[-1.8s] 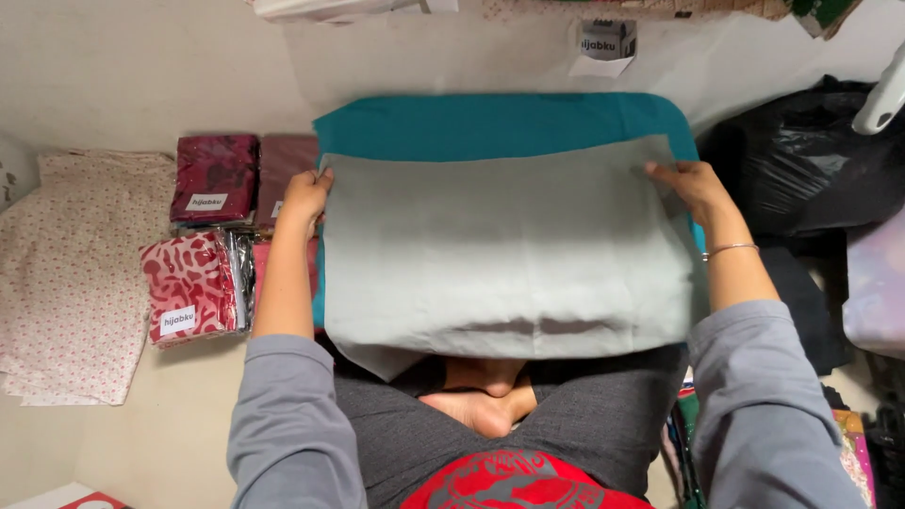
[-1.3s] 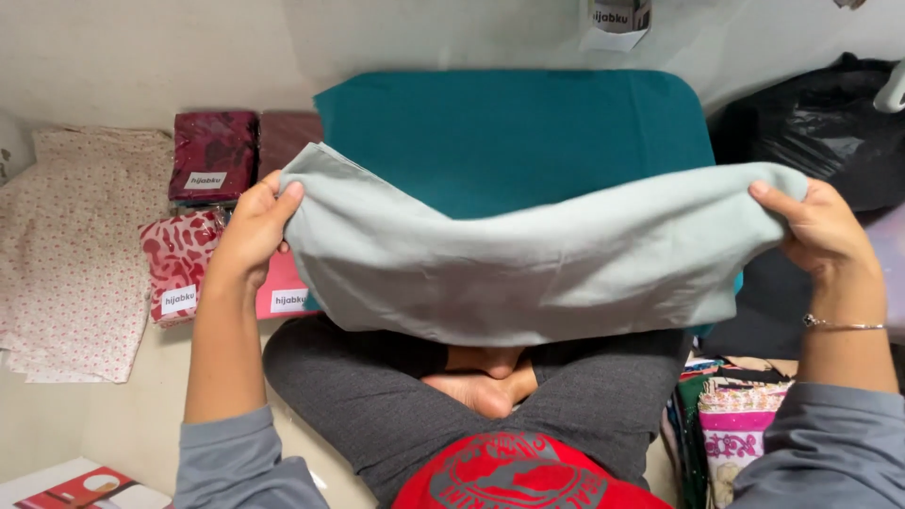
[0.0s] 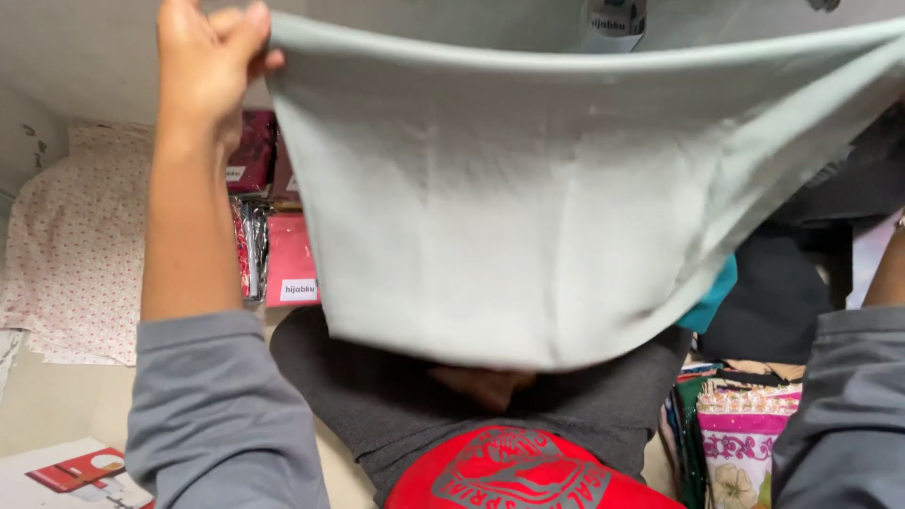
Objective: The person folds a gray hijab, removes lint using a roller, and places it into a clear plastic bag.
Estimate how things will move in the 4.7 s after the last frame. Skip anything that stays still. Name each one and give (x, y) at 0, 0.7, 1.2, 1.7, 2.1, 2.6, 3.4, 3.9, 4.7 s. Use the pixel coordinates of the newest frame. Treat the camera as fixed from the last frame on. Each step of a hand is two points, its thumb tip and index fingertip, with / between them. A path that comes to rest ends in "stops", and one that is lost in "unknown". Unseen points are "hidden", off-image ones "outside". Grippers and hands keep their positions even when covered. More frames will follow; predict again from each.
gray hijab: (544, 198) (521, 166) (522, 182) (521, 189) (524, 194) (524, 207) (533, 216) (531, 225) (540, 179)
left hand: (266, 16)/(239, 2) (354, 260)/(356, 256) (354, 286)/(343, 272) (357, 291)/(345, 277) (359, 315)/(338, 293) (372, 159)/(375, 139) (365, 146)/(374, 152) (368, 151)/(369, 140) (458, 227)/(458, 204)

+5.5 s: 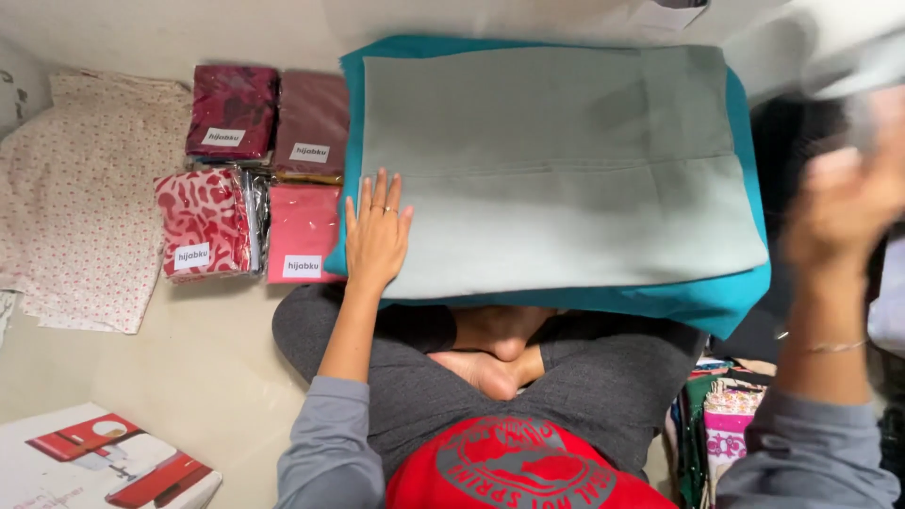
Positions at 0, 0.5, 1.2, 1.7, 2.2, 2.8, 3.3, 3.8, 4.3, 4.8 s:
white lint roller with gray handle: (865, 82) (422, 206) (608, 249) (734, 245) (680, 66) (698, 79) (565, 70) (515, 124) (432, 118) (411, 109)
left hand: (410, 208)/(397, 177) (363, 197)/(354, 150) (427, 212)/(406, 171) (432, 208)/(410, 169) (515, 210)/(501, 165) (512, 210)/(499, 165) (510, 212)/(497, 168) (507, 213)/(494, 169) (505, 210)/(480, 179) (474, 194)/(465, 170)
right hand: (834, 157)/(873, 94) (455, 240)/(438, 210) (619, 295)/(622, 257) (731, 283)/(746, 257) (685, 99)/(690, 74) (702, 112)/(706, 90) (576, 108)/(574, 80) (536, 159)/(527, 138) (461, 146)/(445, 122) (436, 129)/(430, 107)

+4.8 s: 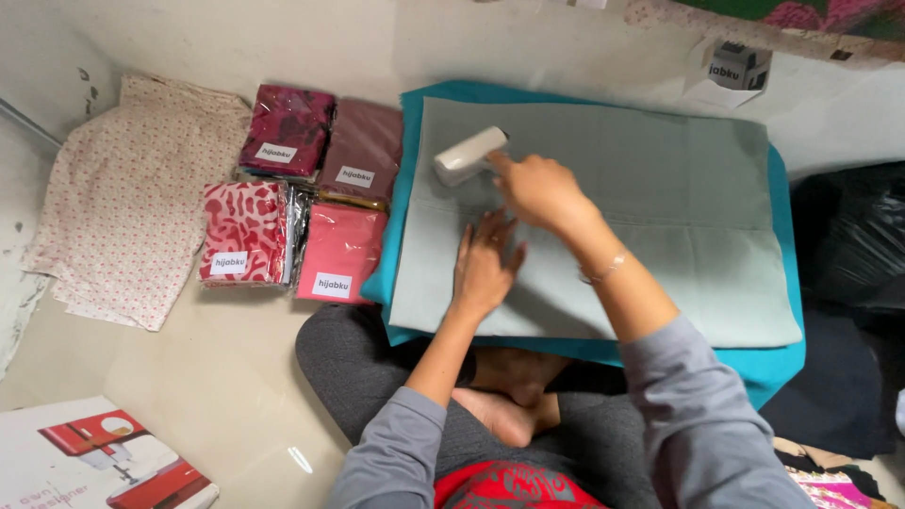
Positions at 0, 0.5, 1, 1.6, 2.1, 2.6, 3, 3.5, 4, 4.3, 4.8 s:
gray hijab: (594, 223) (594, 223) (594, 223) (594, 223) (594, 223) (594, 223) (623, 218) (610, 210) (613, 211) (613, 211) (604, 230)
white lint roller with gray handle: (478, 161) (485, 284) (706, 268) (822, 255) outside outside outside stops
left hand: (526, 247)/(517, 222) (422, 251)/(430, 222) (502, 265)/(482, 226) (505, 258)/(484, 219) (470, 242)/(457, 214) (448, 245)/(420, 224) (435, 283)/(408, 275) (420, 288)/(411, 291) (412, 281)/(402, 278) (448, 164)/(443, 147) (458, 108)/(449, 88)
right hand: (499, 183)/(494, 159) (515, 328)/(496, 290) (688, 314)/(697, 278) (787, 297)/(800, 266) unknown

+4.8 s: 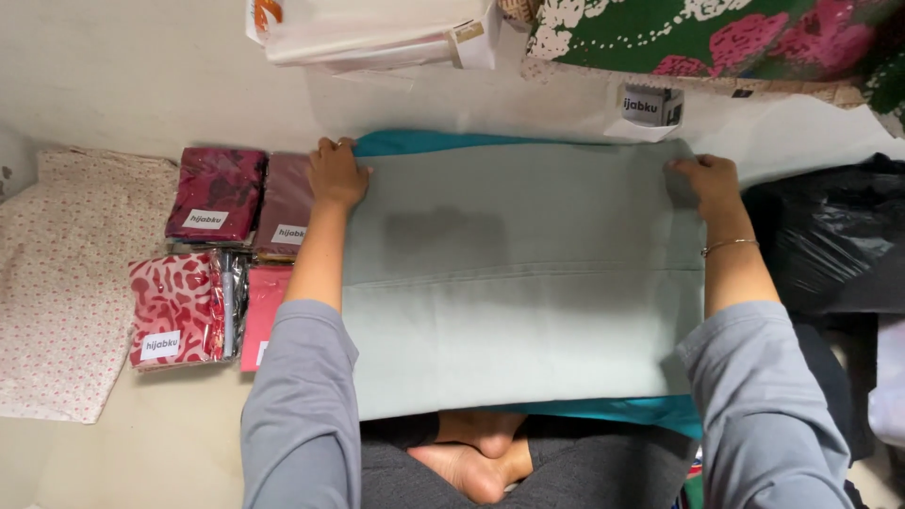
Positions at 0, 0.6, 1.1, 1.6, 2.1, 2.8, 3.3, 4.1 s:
gray hijab: (520, 276) (535, 293) (538, 313) (534, 303) (574, 329) (530, 269) stops
left hand: (365, 167)/(353, 149) (341, 222)/(350, 216) (370, 398)/(355, 364) (345, 376)/(347, 374) (292, 307)/(290, 305) (340, 326)/(337, 326) (417, 309)/(394, 306) (508, 256)/(499, 227)
right hand: (673, 163)/(688, 160) (776, 217)/(782, 203) (774, 344)/(762, 335) (729, 357)/(729, 345) (877, 307)/(874, 306) (746, 339)/(744, 329) (713, 299)/(708, 293) (514, 245)/(522, 212)

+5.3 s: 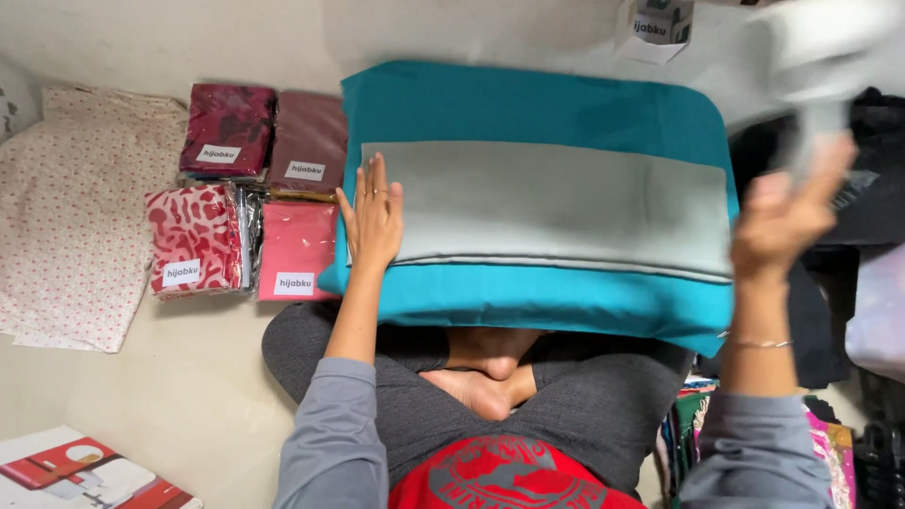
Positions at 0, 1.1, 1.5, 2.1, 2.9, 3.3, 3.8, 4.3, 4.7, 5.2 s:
white lint roller with gray handle: (823, 78) (487, 179) (576, 255) (669, 188) (719, 186) (720, 299) (542, 219) (660, 265) (694, 255) (608, 220)
left hand: (398, 187)/(378, 156) (429, 204)/(402, 166) (445, 216)/(401, 164) (447, 215)/(403, 160) (447, 215)/(403, 159) (444, 215)/(402, 161) (438, 217)/(396, 167) stops
right hand: (776, 179)/(824, 144) (507, 234)/(507, 188) (598, 317)/(602, 273) (675, 238)/(693, 201) (715, 236)/(741, 203) (738, 354)/(754, 315) (579, 271)/(577, 230) (675, 325)/(685, 286) (693, 303)/(711, 271) (623, 267)/(631, 228)

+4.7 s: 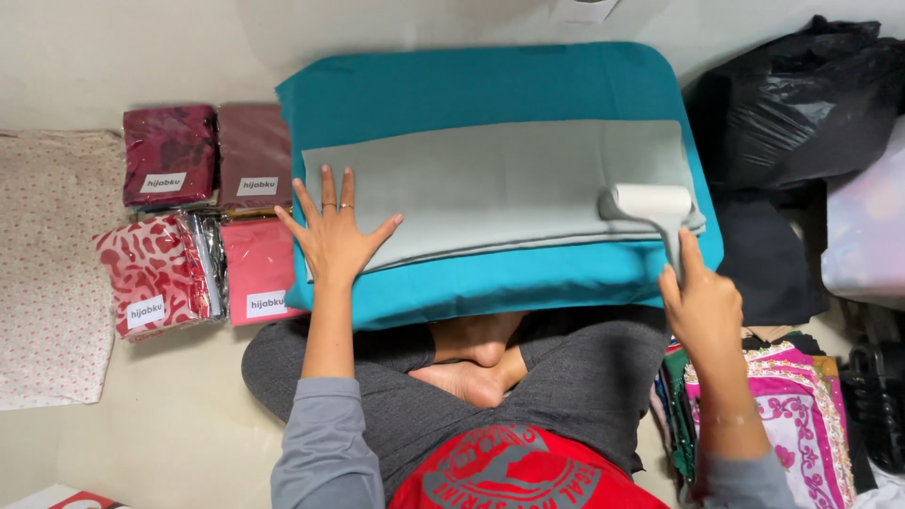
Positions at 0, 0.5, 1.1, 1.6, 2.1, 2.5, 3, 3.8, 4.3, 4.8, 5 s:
gray hijab: (498, 189) (498, 189) (498, 189) (498, 189) (498, 189) (498, 189) (498, 189) (498, 189) (484, 192) (485, 240) (472, 220)
white lint roller with gray handle: (660, 218) (569, 195) (528, 233) (521, 174) (600, 159) (637, 234) (672, 229) (633, 85) stops
left hand: (400, 218)/(348, 171) (397, 220)/(346, 172) (383, 211)/(344, 175) (383, 210)/(345, 175) (382, 211)/(345, 176) (380, 211)/(343, 176) (381, 213)/(344, 178) (395, 251)/(370, 198) (310, 266)/(325, 243) (232, 150)/(237, 156) (283, 155)/(278, 176)
right hand: (666, 266)/(680, 231) (591, 241)/(595, 200) (545, 290)/(549, 240) (533, 233)/(543, 188) (603, 220)/(618, 180) (644, 289)/(661, 250) (667, 288)/(691, 249) (601, 220)/(609, 174) (678, 219)/(658, 207) (719, 132)/(713, 122) (653, 157)/(652, 151)

